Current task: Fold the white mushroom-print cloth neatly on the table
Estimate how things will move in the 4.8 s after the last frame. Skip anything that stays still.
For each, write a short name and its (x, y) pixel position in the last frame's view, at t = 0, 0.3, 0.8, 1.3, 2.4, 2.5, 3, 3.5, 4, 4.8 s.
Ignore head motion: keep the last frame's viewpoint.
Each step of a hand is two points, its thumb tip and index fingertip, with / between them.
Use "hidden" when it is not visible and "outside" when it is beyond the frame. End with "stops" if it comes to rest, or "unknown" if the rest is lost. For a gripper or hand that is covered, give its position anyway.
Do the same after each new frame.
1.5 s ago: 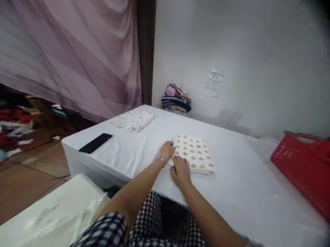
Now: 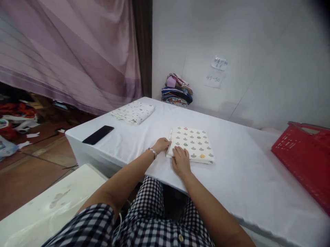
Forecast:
left hand: (172, 142)/(170, 145) (174, 147)/(170, 148) (171, 146)/(169, 148) (172, 149)/(170, 144) (173, 143)/(170, 141) (175, 141)/(170, 140) (175, 139)/(172, 138) (175, 139)/(174, 142) (174, 139)/(171, 139) (173, 138)/(169, 140)

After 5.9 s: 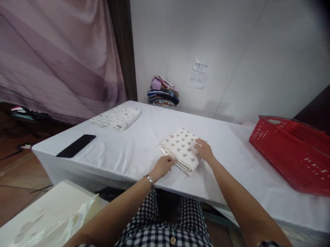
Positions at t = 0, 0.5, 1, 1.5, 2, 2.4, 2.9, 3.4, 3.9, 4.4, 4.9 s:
white mushroom-print cloth: (182, 149) (185, 146) (185, 144) stops
left hand: (175, 161)/(174, 164) (162, 147)/(169, 145) (172, 160)/(173, 156) (181, 157)/(181, 155) (183, 153)/(183, 156) (184, 155)/(187, 155) (187, 153)/(188, 154) (188, 159)/(188, 157) (189, 159)/(189, 159) (189, 156)/(187, 159) (189, 153)/(186, 156)
right hand: (197, 144)/(196, 140) (191, 171)/(187, 164) (207, 162)/(203, 155) (195, 157)/(192, 156) (195, 154)/(192, 154) (198, 155)/(193, 156) (195, 155)/(193, 154) (198, 157)/(194, 158) stops

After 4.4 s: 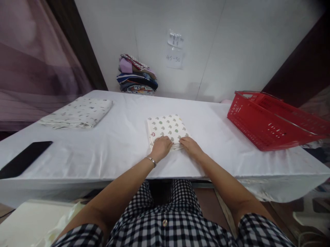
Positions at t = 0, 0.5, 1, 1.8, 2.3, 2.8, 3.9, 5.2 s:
left hand: (173, 143)/(171, 146) (172, 141)/(170, 144) (171, 146)/(171, 147) (161, 157)/(164, 148) (154, 144)/(153, 142) (169, 155)/(172, 153) (162, 143)/(165, 143) (163, 143)/(166, 141)
right hand: (182, 143)/(177, 143) (181, 142)/(179, 142) (183, 145)/(179, 143) (182, 146)/(180, 138) (182, 149)/(181, 139) (187, 133)/(184, 127) (174, 148)/(170, 144) (175, 144)/(171, 141)

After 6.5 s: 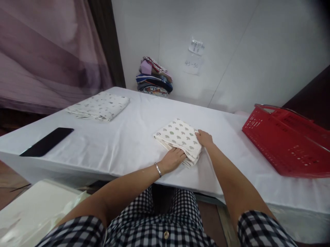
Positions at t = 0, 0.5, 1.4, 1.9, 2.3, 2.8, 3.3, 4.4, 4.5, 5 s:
left hand: (184, 158)/(184, 158) (183, 160)/(183, 160) (182, 160)/(182, 160) (181, 162)/(184, 160) (170, 160)/(175, 155) (156, 140)/(155, 138) (156, 139)/(156, 138) (158, 138)/(157, 138) (157, 137)/(157, 139) (154, 136)/(156, 136)
right hand: (196, 133)/(197, 133) (196, 130)/(197, 135) (182, 141)/(182, 133) (176, 148)/(173, 143) (180, 161)/(176, 152) (183, 164)/(179, 155) (171, 151)/(168, 144) (165, 136)/(164, 130) (163, 133)/(163, 128) (164, 130)/(163, 127)

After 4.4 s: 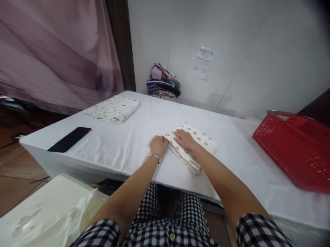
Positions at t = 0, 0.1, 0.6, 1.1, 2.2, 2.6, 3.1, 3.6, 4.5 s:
left hand: (167, 140)/(166, 140) (166, 140)/(166, 141) (164, 138)/(165, 139) (164, 139)/(164, 139) (164, 140)/(164, 135) (171, 152)/(173, 152) (176, 155)/(178, 157) (180, 148)/(177, 152) (181, 146)/(176, 150)
right hand: (174, 138)/(173, 133) (173, 136)/(172, 130) (173, 133)/(172, 130) (173, 142)/(172, 135) (184, 152)/(178, 150) (182, 149)/(178, 150) (183, 147)/(182, 152) (183, 147)/(182, 151) (194, 129)/(195, 133)

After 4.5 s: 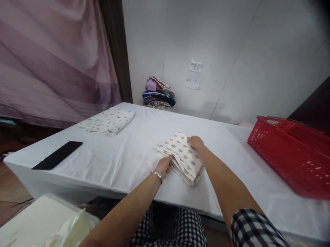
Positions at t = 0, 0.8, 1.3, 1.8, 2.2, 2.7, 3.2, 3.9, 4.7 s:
left hand: (175, 156)/(170, 161) (175, 159)/(172, 161) (172, 157)/(169, 160) (171, 158)/(168, 161) (172, 159)/(169, 162) (178, 167)/(173, 169) (177, 167)/(173, 169) (168, 159)/(167, 160) (162, 150)/(162, 151)
right hand: (188, 138)/(190, 142) (182, 135)/(185, 139) (183, 134)/(186, 138) (196, 148)/(201, 147) (194, 150)/(195, 144) (186, 174)/(183, 173) (183, 182)/(183, 178) (184, 183)/(183, 180) (179, 175)/(179, 167)

